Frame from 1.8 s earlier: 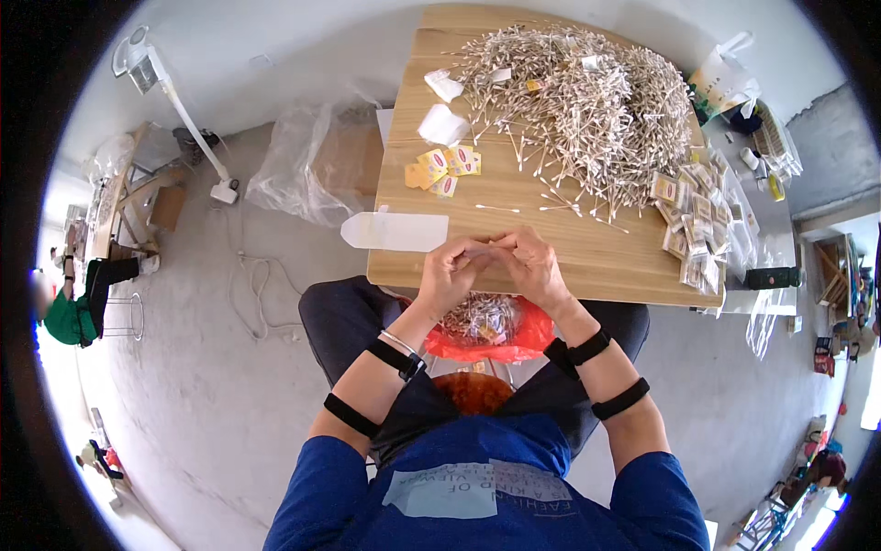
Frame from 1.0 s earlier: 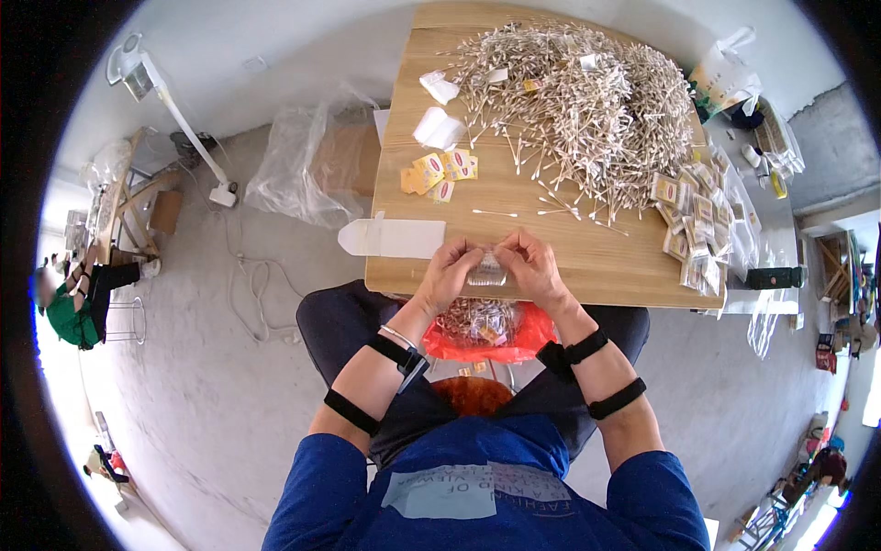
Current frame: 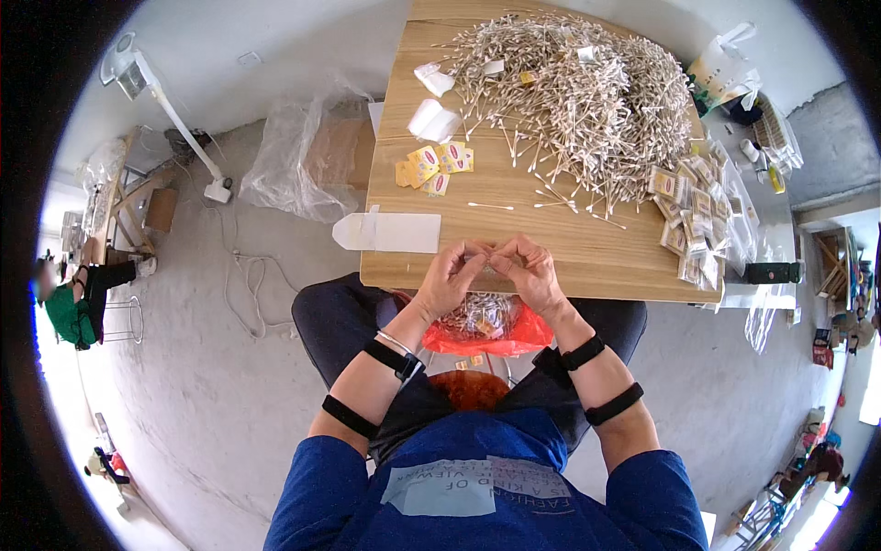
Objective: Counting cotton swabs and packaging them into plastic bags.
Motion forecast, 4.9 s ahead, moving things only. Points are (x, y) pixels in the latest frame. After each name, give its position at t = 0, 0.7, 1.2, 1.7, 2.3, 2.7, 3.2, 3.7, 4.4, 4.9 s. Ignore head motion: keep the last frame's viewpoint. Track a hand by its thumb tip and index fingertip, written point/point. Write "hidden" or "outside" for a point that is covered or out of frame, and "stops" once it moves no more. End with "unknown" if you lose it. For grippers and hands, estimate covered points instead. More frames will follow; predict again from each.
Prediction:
right hand: (491, 262)/(493, 261) (494, 257)/(493, 258) (497, 262)/(495, 247) (505, 265)/(500, 253) (510, 271)/(498, 253) (505, 270)/(498, 252) (501, 273)/(495, 258) (500, 257)/(496, 239) (489, 263)/(492, 250) (490, 266)/(492, 251)

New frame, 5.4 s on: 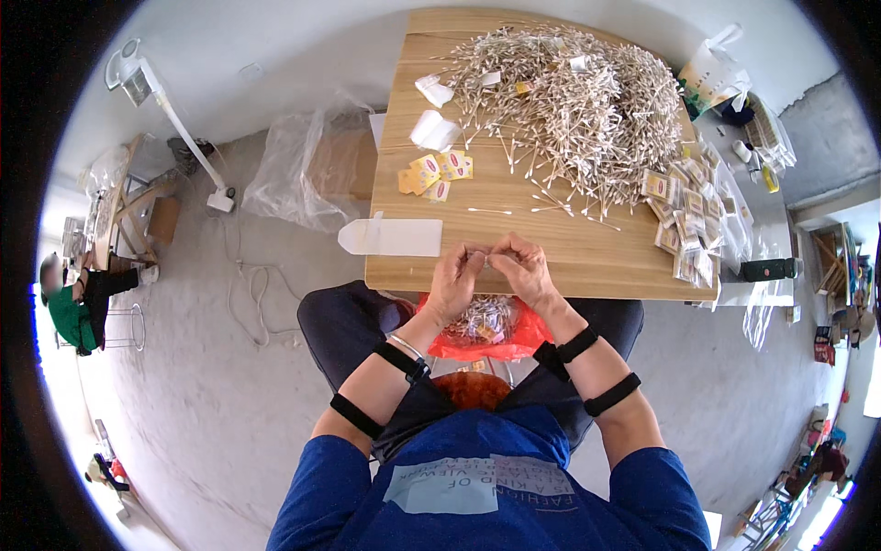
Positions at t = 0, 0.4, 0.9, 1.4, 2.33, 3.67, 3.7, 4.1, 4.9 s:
left hand: (480, 256)/(484, 252) (478, 252)/(483, 249) (492, 265)/(486, 249) (489, 268)/(487, 250) (483, 273)/(483, 255) (486, 273)/(487, 255) (486, 274)/(486, 257) (486, 280)/(489, 257) (487, 283)/(493, 262)
right hand: (488, 261)/(491, 260) (494, 257)/(496, 253) (496, 256)/(499, 251) (500, 269)/(501, 253) (499, 271)/(500, 254) (504, 272)/(498, 255) (506, 270)/(499, 252) (505, 278)/(497, 259) (514, 279)/(512, 264)

